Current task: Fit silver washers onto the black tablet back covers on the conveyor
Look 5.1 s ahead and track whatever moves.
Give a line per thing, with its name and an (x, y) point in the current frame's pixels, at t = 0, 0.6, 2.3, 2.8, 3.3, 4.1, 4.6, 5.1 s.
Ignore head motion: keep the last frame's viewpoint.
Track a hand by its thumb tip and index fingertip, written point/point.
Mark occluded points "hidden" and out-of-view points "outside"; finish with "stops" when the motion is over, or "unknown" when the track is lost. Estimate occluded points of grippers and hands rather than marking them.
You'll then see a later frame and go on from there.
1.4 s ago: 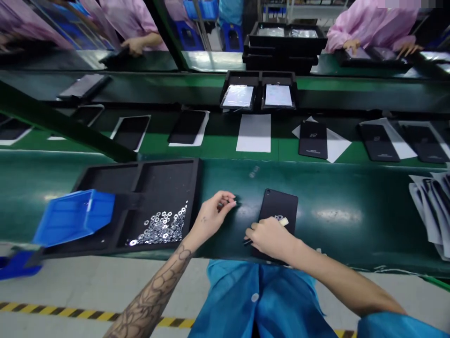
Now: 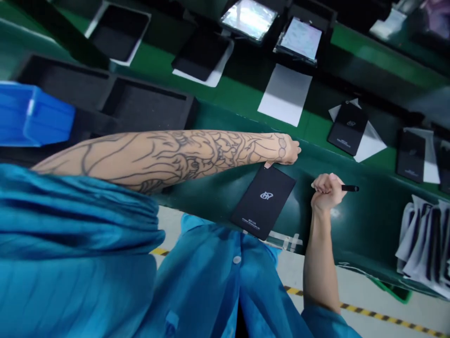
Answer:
black tablet back cover: (264, 200) (264, 200) (268, 199) (307, 108) (331, 116) stops
black tablet back cover: (202, 54) (202, 54) (202, 54) (202, 54) (238, 71) (313, 146) (270, 198) (269, 199)
black pen-like pressing tool: (340, 188) (278, 157) (289, 224) (328, 124) (332, 131) (342, 150) (265, 210) (321, 185)
silver washer: hidden hidden (261, 163) hidden hidden hidden (330, 94) (330, 94)
silver washer: hidden hidden hidden hidden (208, 207) (211, 163) (252, 164) (263, 165)
left hand: (285, 171)/(285, 158) (156, 140)/(157, 139) (245, 221)/(246, 225) (199, 190)/(207, 187) (210, 197)/(217, 195) (214, 167)/(216, 163) (252, 164)/(250, 165) (259, 165)/(258, 165)
right hand: (332, 174)/(328, 194) (266, 140)/(273, 167) (275, 222)/(276, 214) (320, 122)/(328, 122) (245, 84)/(252, 78) (326, 149)/(320, 151) (254, 210)/(253, 210) (317, 176)/(310, 193)

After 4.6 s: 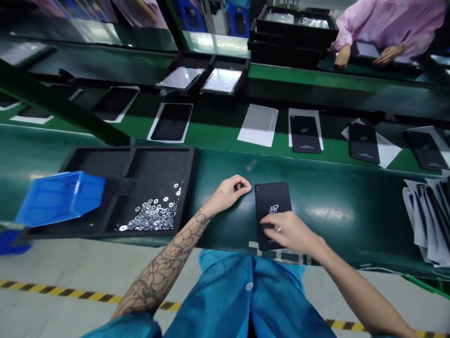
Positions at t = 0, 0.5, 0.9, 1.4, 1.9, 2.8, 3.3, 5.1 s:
black tablet back cover: (274, 214) (274, 215) (274, 215) (274, 215) (274, 215) (274, 215) (274, 216) (311, 143)
black pen-like pressing tool: (271, 226) (312, 190) (310, 195) (265, 176) (261, 178) (262, 180) (311, 223) outside
silver washer: (249, 188) (259, 186) (255, 187) (250, 189) hidden hidden (256, 188) hidden
left hand: (250, 188)/(249, 189) (257, 187)/(256, 187) (261, 192)/(261, 176) (238, 178)/(236, 166) (172, 197)/(170, 197) (159, 184)/(162, 185) (266, 235)/(269, 239) (249, 217)/(248, 209)
right hand: (261, 228)/(261, 228) (306, 184)/(306, 200) (300, 185)/(308, 206) (255, 162)/(266, 183) (247, 169)/(261, 188) (246, 173)/(259, 191) (297, 217)/(300, 214) outside

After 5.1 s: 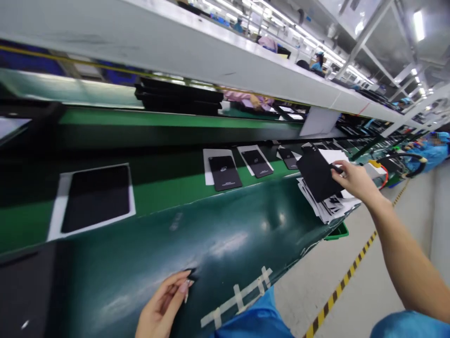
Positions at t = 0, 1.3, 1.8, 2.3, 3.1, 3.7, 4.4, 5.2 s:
black tablet back cover: (318, 174) (206, 269) stops
black pen-like pressing tool: (337, 169) hidden hidden (209, 167) (194, 229) (189, 229) (165, 242) (174, 249)
silver washer: (189, 283) (173, 248) (176, 249) (175, 250) (174, 252) hidden hidden hidden
left hand: (188, 286)/(188, 276) (173, 248)/(173, 249) (177, 249)/(174, 250) unknown

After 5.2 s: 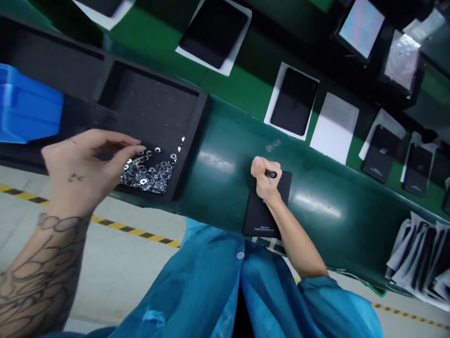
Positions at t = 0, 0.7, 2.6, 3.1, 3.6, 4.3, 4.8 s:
black tablet back cover: (267, 204) (285, 206) hidden hidden hidden (386, 154) (386, 154)
black tablet back cover: (294, 101) (294, 101) hidden (239, 218) (260, 210) (255, 207) (255, 207)
black pen-like pressing tool: (270, 174) (311, 222) hidden hidden (277, 169) (273, 170) (272, 171)
silver washer: hidden (282, 171) hidden hidden hidden (393, 126) (393, 126)
left hand: (153, 144)/(145, 140) (273, 219)/(278, 219) (256, 206)/(256, 203) (245, 186)/(242, 181) (245, 167)/(245, 157) (248, 170)/(247, 170) (247, 170)/(246, 166)
right hand: (254, 158)/(262, 177) (299, 215)/(296, 203) unknown

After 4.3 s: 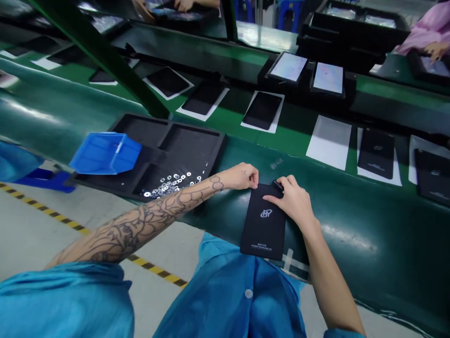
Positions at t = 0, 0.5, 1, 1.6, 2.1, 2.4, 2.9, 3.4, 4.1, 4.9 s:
black tablet back cover: (264, 221) (264, 221) (264, 221) (264, 221) (264, 221) (264, 221) (264, 221) (260, 219) (380, 154) (400, 159)
black tablet back cover: (262, 110) (262, 110) (262, 110) (262, 110) (262, 110) (262, 110) (262, 110) (262, 110) (262, 110) (299, 122)
black pen-like pressing tool: (278, 186) (278, 186) (307, 182) (265, 173) (263, 180) (263, 183) (264, 182) (310, 224) (416, 172) (318, 133)
silver washer: hidden hidden hidden hidden hidden hidden (213, 178) (242, 215) hidden hidden
right hand: (266, 195)/(277, 185) (265, 196)/(277, 186) (284, 168)/(297, 190) (252, 159)/(264, 183) (248, 172)/(260, 190) (248, 174)/(260, 190) (249, 172)/(260, 191) (298, 206)/(297, 209) (392, 156)/(397, 153) (315, 139)/(318, 132)

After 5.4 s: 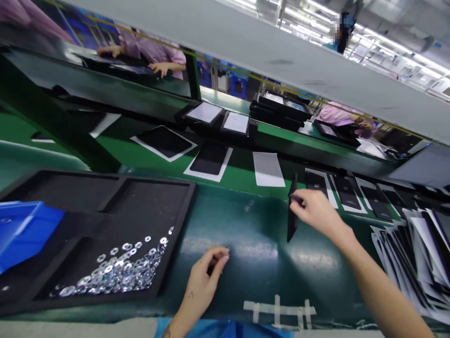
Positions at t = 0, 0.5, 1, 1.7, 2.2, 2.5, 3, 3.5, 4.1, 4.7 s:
black tablet back cover: (292, 207) (279, 253) (280, 250) (262, 260) stops
black pen-like pressing tool: (297, 199) (280, 218) (278, 217) (273, 222) (274, 223) (273, 222) (273, 222) (273, 223) (282, 214) (265, 216)
silver washer: hidden (242, 233) (257, 222) (254, 222) (257, 224) (258, 224) (258, 225) (257, 224) (256, 224) hidden
left hand: (227, 255)/(228, 256) (242, 232)/(241, 233) (256, 222)/(254, 222) (254, 225)/(251, 216) (257, 226)/(256, 221) (258, 225)/(253, 225) (257, 226)/(254, 224) (254, 226)/(253, 217) (259, 213)/(254, 205) (158, 236)/(150, 228)
right hand: (290, 201)/(292, 207) (271, 223)/(269, 219) (278, 217)/(277, 216) (274, 225)/(276, 225) (274, 223)/(276, 224) (274, 222)/(276, 224) (274, 222)/(276, 225) (274, 223)/(276, 225) (280, 199)/(283, 216) (255, 207)/(264, 223)

